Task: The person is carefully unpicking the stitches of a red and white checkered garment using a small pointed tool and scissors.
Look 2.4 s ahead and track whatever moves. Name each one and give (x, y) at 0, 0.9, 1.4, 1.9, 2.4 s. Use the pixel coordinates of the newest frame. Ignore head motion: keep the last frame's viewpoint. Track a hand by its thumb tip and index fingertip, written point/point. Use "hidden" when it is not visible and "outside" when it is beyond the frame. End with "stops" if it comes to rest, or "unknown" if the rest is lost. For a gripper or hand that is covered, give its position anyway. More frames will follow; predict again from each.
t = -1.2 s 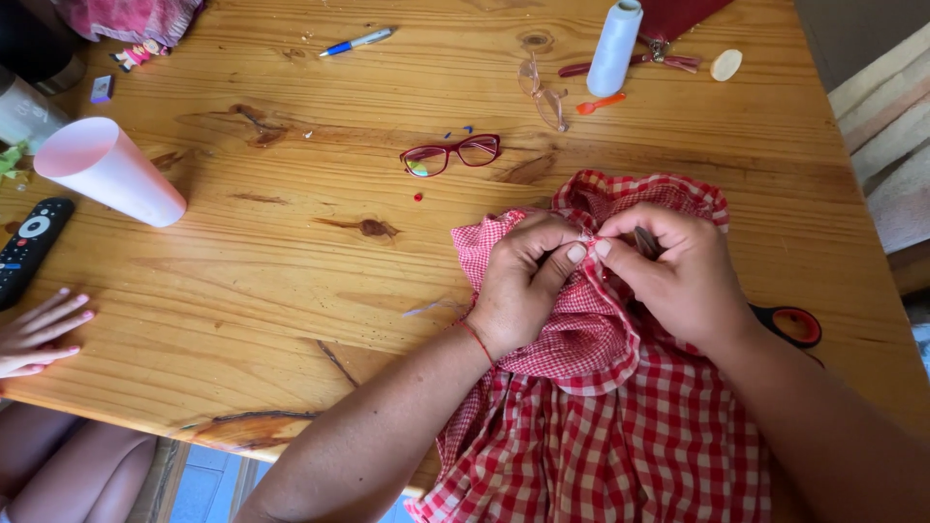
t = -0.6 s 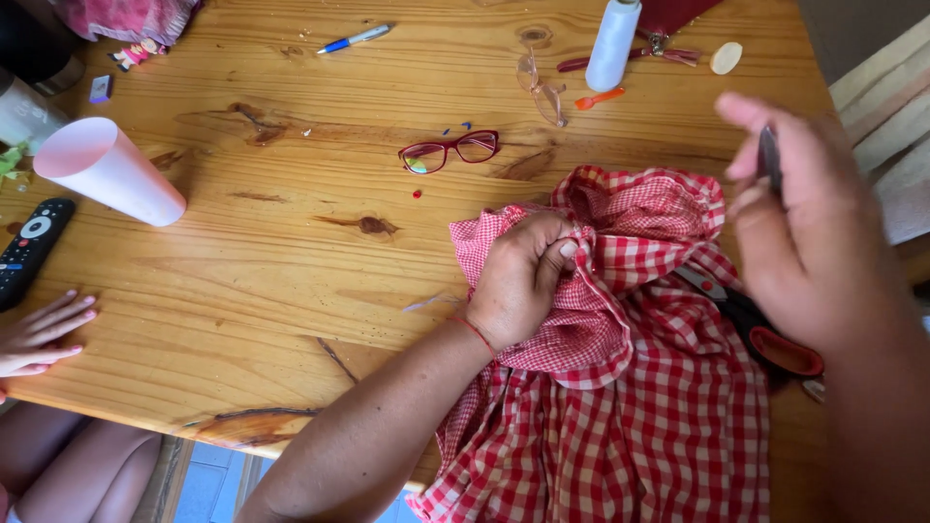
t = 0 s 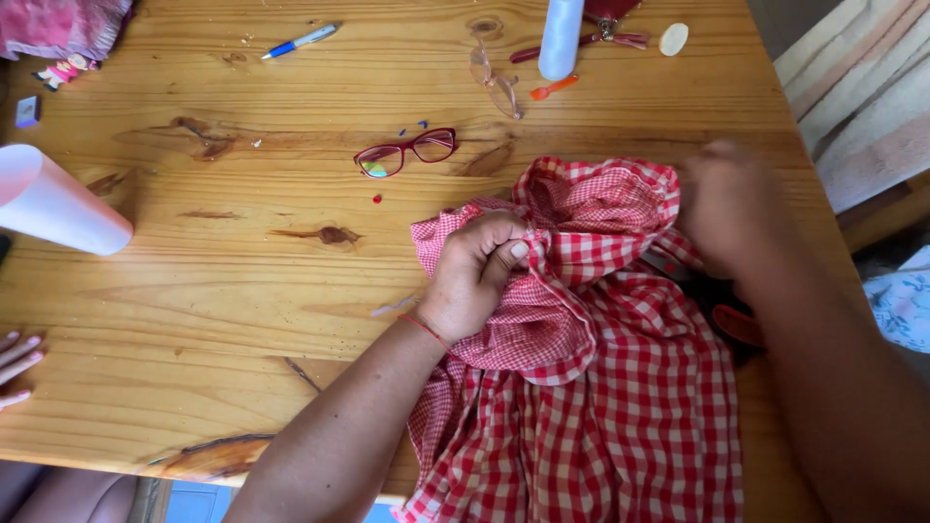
small pointed metal tool: (654, 166) (583, 199) (552, 218) (552, 226) (558, 217)
red and black handled scissors: (712, 301) (712, 301) (712, 301) (712, 301) (684, 245)
left hand: (526, 240)/(528, 259) (520, 227)/(526, 241) (516, 223)/(520, 237) (523, 227)/(525, 239) (526, 229)/(526, 243)
right hand: (692, 186)/(686, 184) (615, 228)/(578, 191) (570, 225)/(595, 244) (564, 233)/(562, 226) (580, 216)/(571, 218)

